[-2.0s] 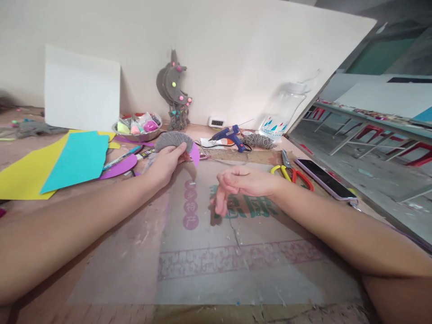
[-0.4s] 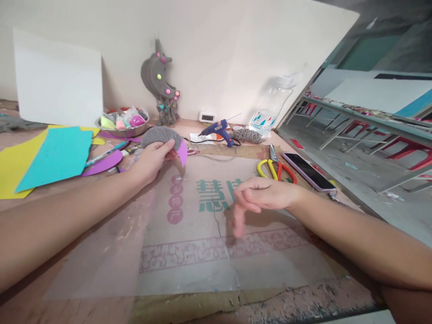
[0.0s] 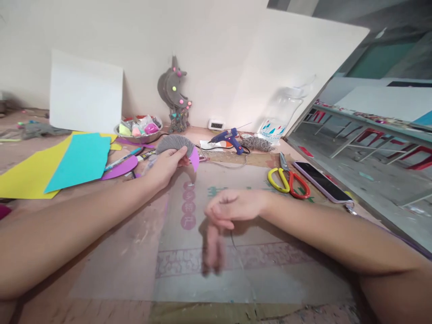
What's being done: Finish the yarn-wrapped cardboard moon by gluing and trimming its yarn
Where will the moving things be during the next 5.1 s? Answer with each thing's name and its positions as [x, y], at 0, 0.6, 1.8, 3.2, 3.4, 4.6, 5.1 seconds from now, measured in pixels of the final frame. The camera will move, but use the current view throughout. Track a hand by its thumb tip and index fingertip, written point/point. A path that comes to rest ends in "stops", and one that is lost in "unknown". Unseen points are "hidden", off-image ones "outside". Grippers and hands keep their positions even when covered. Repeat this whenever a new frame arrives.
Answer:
gray yarn-wrapped purple cardboard moon: [180, 144] [188, 147] [196, 154] [199, 155] [201, 157] [199, 153] [213, 149]
left hand: [188, 146]/[188, 159] [195, 151]/[194, 167] [205, 161]/[195, 177] [208, 165]/[197, 181] [209, 169]/[195, 184] [206, 163]/[200, 176] [204, 166]/[207, 169]
right hand: [208, 200]/[221, 216] [216, 182]/[205, 180] [227, 160]/[225, 149] [220, 166]/[216, 163] [217, 171]/[215, 171] [214, 175]/[213, 178] [219, 166]/[221, 170]

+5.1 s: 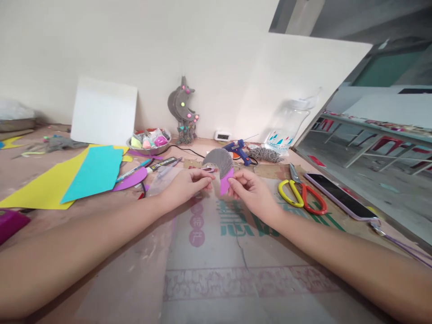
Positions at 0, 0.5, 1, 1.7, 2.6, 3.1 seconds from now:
gray yarn-wrapped purple cardboard moon: [221, 162] [211, 164] [209, 176] [204, 166] [206, 169] [208, 180]
left hand: [213, 179]/[215, 183] [213, 178]/[212, 188] [206, 167]/[209, 185] [204, 170]/[203, 179] [202, 173]/[203, 180] [204, 165]/[190, 184]
right hand: [228, 180]/[230, 184] [227, 182]/[228, 187] [229, 190]/[224, 187] [232, 187]/[229, 188] [234, 179]/[230, 170] [237, 184]/[231, 179]

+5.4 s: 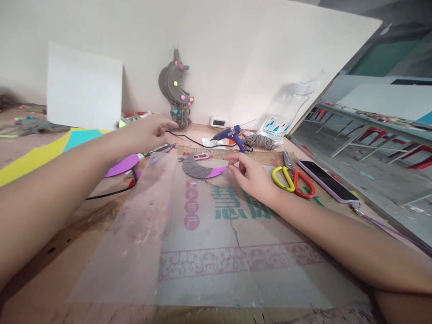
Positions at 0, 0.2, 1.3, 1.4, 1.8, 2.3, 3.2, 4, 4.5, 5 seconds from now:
gray yarn-wrapped purple cardboard moon: [196, 169] [196, 169] [196, 169] [196, 169] [203, 173] [205, 174] [204, 173] [196, 170] [198, 171] [203, 172]
left hand: [173, 140]/[179, 131] [197, 165]/[208, 162] [193, 146]/[193, 157] [196, 149]/[193, 160] [200, 171]/[204, 174] [201, 169]/[199, 173] [198, 171]/[198, 176] [179, 161]/[178, 164] [180, 166]/[176, 169] [200, 164]/[196, 165]
right hand: [231, 166]/[226, 160] [228, 166]/[220, 160] [221, 174]/[212, 170] [221, 174]/[212, 170] [220, 172]/[216, 168] [219, 173]/[214, 170] [219, 173]/[214, 169] [219, 174]/[214, 169] [221, 173]/[221, 175] [220, 173]/[215, 171]

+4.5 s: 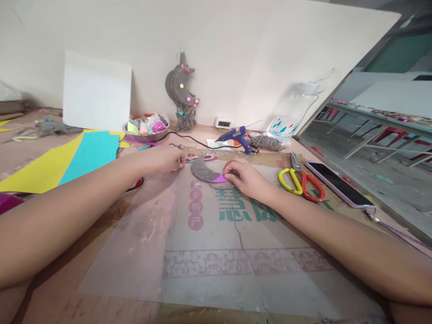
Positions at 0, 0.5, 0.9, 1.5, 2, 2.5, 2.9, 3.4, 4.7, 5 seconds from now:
gray yarn-wrapped purple cardboard moon: [203, 172] [208, 173] [217, 156] [208, 155] [201, 147] [201, 147] [196, 142] [211, 154] [212, 158] [213, 159]
small pink thread snips: [208, 157] [208, 157] [208, 157] [208, 157] [208, 157] [208, 157] [208, 157] hidden [230, 157] [230, 164]
left hand: [185, 167]/[181, 170] [205, 165]/[200, 166] [214, 155]/[207, 166] [201, 149]/[197, 162] [194, 143]/[194, 159] [192, 142]/[192, 158] [189, 141]/[190, 153] [203, 151]/[199, 166] [204, 154]/[200, 167] [206, 156]/[200, 169]
right hand: [226, 174]/[226, 177] [224, 174]/[220, 172] [229, 167]/[230, 173] [233, 144]/[229, 145] [226, 158]/[216, 152] unknown

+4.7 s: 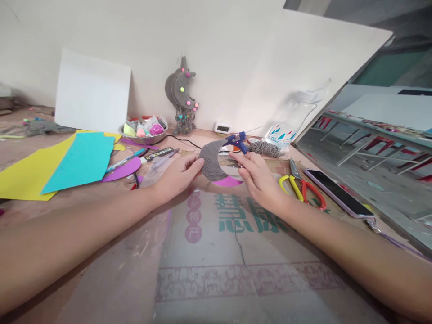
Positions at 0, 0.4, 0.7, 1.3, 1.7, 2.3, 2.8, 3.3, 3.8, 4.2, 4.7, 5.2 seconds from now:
gray yarn-wrapped purple cardboard moon: [211, 164] [213, 165] [213, 166] [214, 167] [214, 167] [213, 167] [213, 168] [218, 182] [214, 180] [213, 182] [213, 168] [216, 164]
small pink thread snips: [232, 164] [230, 172] [229, 174] [229, 176] [229, 174] [229, 174] [229, 174] [227, 177] [234, 178] [229, 186] [236, 183] [239, 175]
left hand: [203, 160]/[198, 173] [205, 162]/[199, 175] [206, 163]/[200, 176] [207, 165]/[201, 178] [207, 164]/[200, 177] [206, 165]/[199, 177] [206, 166]/[200, 178] [216, 175]/[212, 179] [207, 173]/[206, 174] [210, 177]/[211, 170] [220, 182]/[222, 177] [215, 169]/[214, 177]
right hand: [240, 167]/[229, 154] [232, 175]/[223, 165] [230, 178]/[221, 168] [230, 180]/[222, 172] [231, 178]/[223, 169] [231, 178]/[223, 170] [231, 179]/[224, 169] [228, 181]/[221, 168] [224, 183]/[232, 181] [220, 196]/[226, 188] [223, 184]/[225, 187] [228, 175]/[233, 183]

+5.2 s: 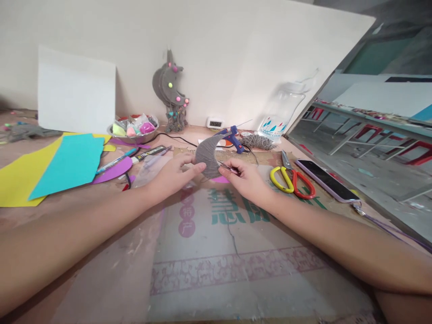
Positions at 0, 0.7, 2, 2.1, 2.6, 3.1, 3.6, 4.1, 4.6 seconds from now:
small pink thread snips: [229, 168] [229, 167] [229, 167] [229, 167] [228, 169] [228, 168] [220, 176] stops
left hand: [206, 164]/[205, 172] [205, 166]/[205, 177] [205, 171]/[203, 181] [206, 173]/[205, 179] [204, 175]/[205, 181] [204, 166]/[201, 179] [201, 164]/[199, 177] stops
right hand: [220, 169]/[225, 177] [220, 167]/[226, 175] [221, 168]/[223, 175] [221, 168]/[224, 176] [220, 171]/[222, 177] [222, 167]/[222, 168] [222, 177]/[219, 171] stops

